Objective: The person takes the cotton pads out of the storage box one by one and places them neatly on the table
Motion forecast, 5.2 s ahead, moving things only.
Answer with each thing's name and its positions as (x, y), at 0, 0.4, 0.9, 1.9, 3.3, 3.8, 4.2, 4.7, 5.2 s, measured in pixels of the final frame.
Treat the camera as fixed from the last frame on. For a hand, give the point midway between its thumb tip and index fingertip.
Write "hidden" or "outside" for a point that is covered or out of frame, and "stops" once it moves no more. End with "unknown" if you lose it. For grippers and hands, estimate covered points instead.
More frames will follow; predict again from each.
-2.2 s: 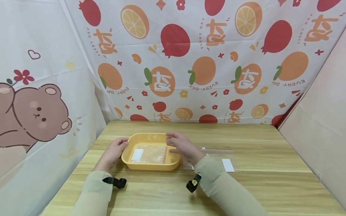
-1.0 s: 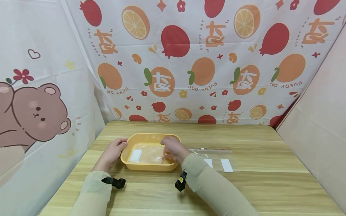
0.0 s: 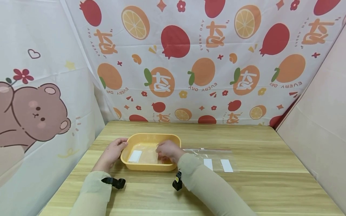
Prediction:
clear zip bag with white cotton pad: (144, 155) (144, 155) (144, 156) (145, 153) (186, 143) (217, 152) (241, 165) (254, 171) (250, 168)
right hand: (146, 151) (147, 155) (147, 154) (144, 143) (182, 131) (210, 138) (230, 151) (239, 157) (231, 155)

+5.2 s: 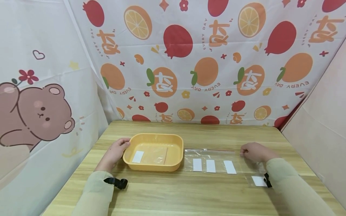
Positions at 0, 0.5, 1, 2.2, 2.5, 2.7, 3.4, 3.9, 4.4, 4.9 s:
clear zip bag with white cotton pad: (254, 170) (251, 167) (248, 166) hidden hidden hidden (252, 167) stops
right hand: (235, 156) (232, 153) (228, 151) (199, 139) (190, 137) (183, 136) (166, 135) (155, 143) stops

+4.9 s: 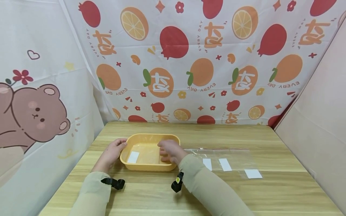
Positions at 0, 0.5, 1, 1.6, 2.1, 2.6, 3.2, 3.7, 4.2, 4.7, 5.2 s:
clear zip bag with white cotton pad: (143, 156) (143, 156) (142, 156) (142, 154) (153, 150) (169, 147) (204, 157) (237, 169) (271, 180) (282, 181) (272, 173)
right hand: (150, 145) (145, 148) (141, 155) (140, 148) (145, 143) (162, 136) (199, 143) (228, 154) (258, 168) (267, 165) (254, 157)

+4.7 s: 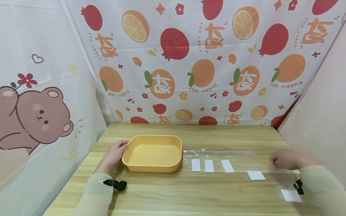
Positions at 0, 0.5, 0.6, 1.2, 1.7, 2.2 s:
clear zip bag with white cotton pad: (285, 183) (276, 174) (273, 172) (268, 167) stops
right hand: (270, 166) (257, 158) (255, 157) (250, 152) (248, 152) (248, 150)

